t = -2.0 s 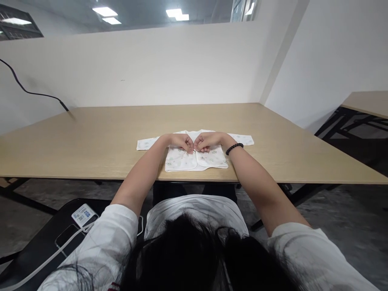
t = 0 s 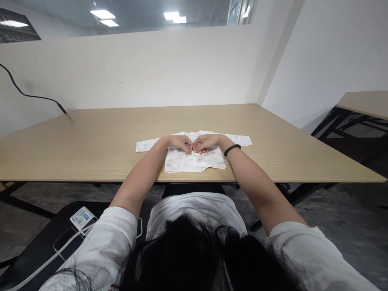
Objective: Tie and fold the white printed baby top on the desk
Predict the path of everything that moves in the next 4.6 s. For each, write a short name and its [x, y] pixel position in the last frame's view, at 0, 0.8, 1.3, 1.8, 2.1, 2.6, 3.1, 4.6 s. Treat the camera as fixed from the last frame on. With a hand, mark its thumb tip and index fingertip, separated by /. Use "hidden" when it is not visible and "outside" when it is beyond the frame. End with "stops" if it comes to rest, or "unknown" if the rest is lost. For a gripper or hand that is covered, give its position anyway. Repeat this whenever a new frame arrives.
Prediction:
white printed baby top: [193, 154] [193, 121] [194, 151] [193, 152] [193, 152] [198, 150] [193, 151] [192, 153]
left hand: [192, 156]/[189, 154] [149, 116]/[145, 116] [136, 158]/[131, 157] [132, 156]/[125, 155] [132, 153]/[119, 149] [185, 153]/[179, 136] unknown
right hand: [195, 155]/[194, 154] [237, 110]/[244, 114] [254, 157]/[257, 150] [263, 154]/[268, 159] [254, 141]/[255, 142] [240, 136]/[249, 128] [206, 166]/[205, 164] [213, 163]/[211, 157]

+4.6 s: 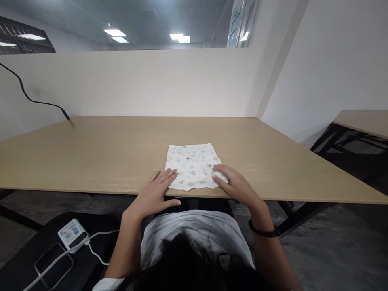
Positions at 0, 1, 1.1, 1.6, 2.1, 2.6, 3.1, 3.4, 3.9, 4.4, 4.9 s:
white printed baby top: [193, 167] [195, 168] [194, 166] [194, 170] [194, 169] [193, 171] [197, 183] [200, 224] [199, 258] [204, 254] [205, 233]
left hand: [181, 201]/[180, 174] [168, 167]/[163, 160] [169, 165]/[160, 156] [170, 171]/[170, 168] [197, 200]/[187, 170] [172, 197]/[170, 175] [158, 201]/[167, 194] [159, 249]/[168, 244] [197, 239]/[202, 238] [205, 233]/[208, 238] [200, 225]/[197, 207]
right hand: [215, 178]/[212, 171] [226, 164]/[226, 163] [223, 164]/[226, 159] [224, 172]/[222, 170] [199, 184]/[204, 169] [210, 191]/[218, 169] [232, 196]/[222, 190] [250, 238]/[238, 228] [215, 249]/[205, 245] [208, 231]/[209, 232] [227, 214]/[227, 217]

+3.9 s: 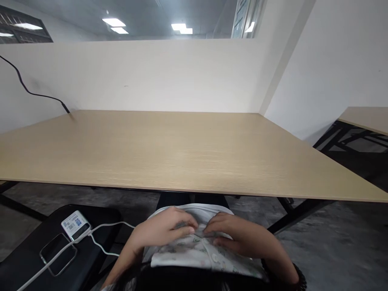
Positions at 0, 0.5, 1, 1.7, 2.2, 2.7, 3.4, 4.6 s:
white printed baby top: [199, 251] [204, 247] [206, 228] [196, 224] [196, 221] [200, 224] [206, 233] [197, 162]
left hand: [197, 233]/[202, 232] [205, 227]/[208, 232] [201, 219]/[198, 202] [192, 196]/[185, 205] [200, 217]/[194, 214] [204, 210]/[200, 216] [191, 249]/[204, 244] [187, 127]/[175, 134]
right hand: [214, 243]/[205, 239] [209, 225]/[209, 226] [228, 209]/[228, 213] [223, 232]/[224, 236] [212, 214]/[204, 214] [214, 222]/[218, 233] [237, 224]/[222, 211] [222, 128]/[232, 135]

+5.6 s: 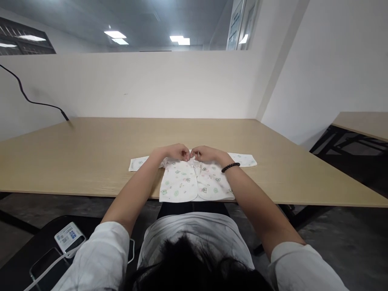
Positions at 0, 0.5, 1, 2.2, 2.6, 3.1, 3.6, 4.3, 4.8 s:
left hand: [188, 162]/[188, 162] [176, 165]/[179, 163] [189, 160]/[186, 160] [194, 156]/[190, 159] [190, 156]/[187, 159] [190, 158]/[186, 160] [191, 157]/[186, 157] [189, 158]/[189, 159] [188, 166]/[186, 166]
right hand: [198, 159]/[192, 159] [198, 161]/[195, 159] [201, 158]/[198, 157] [194, 156]/[194, 157] [194, 156]/[193, 158] [195, 156]/[193, 157] [193, 157]/[192, 157] [192, 158]/[197, 160] [189, 171]/[197, 167]

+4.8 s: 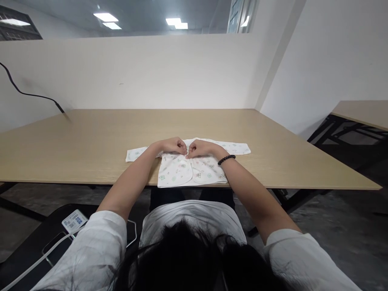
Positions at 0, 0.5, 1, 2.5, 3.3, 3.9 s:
left hand: [186, 155]/[184, 155] [190, 154]/[187, 154] [191, 152]/[189, 152] [189, 153]/[187, 155] [188, 154]/[182, 155] [192, 163]/[192, 167]
right hand: [187, 160]/[195, 156] [192, 156]/[195, 155] [196, 156]/[198, 155] [190, 155]/[194, 154] [193, 149]/[200, 150] [199, 163]/[197, 163]

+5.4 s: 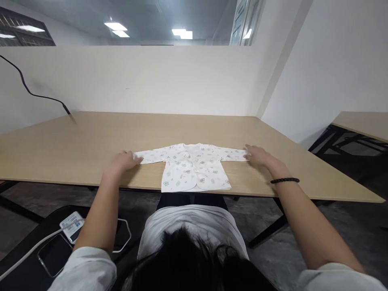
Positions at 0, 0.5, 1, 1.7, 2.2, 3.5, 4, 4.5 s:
white printed baby top: [195, 166] [195, 128] [195, 143] [194, 164] [195, 164] [196, 162] [195, 174] [196, 183]
left hand: [141, 159]/[133, 157] [134, 116]/[130, 116] unknown
right hand: [247, 156]/[245, 152] [263, 112]/[263, 111] [275, 162]/[273, 153] [262, 168]/[269, 160] [220, 173]/[220, 159] [205, 178]/[205, 175] [231, 210]/[220, 180] [232, 189]/[226, 188]

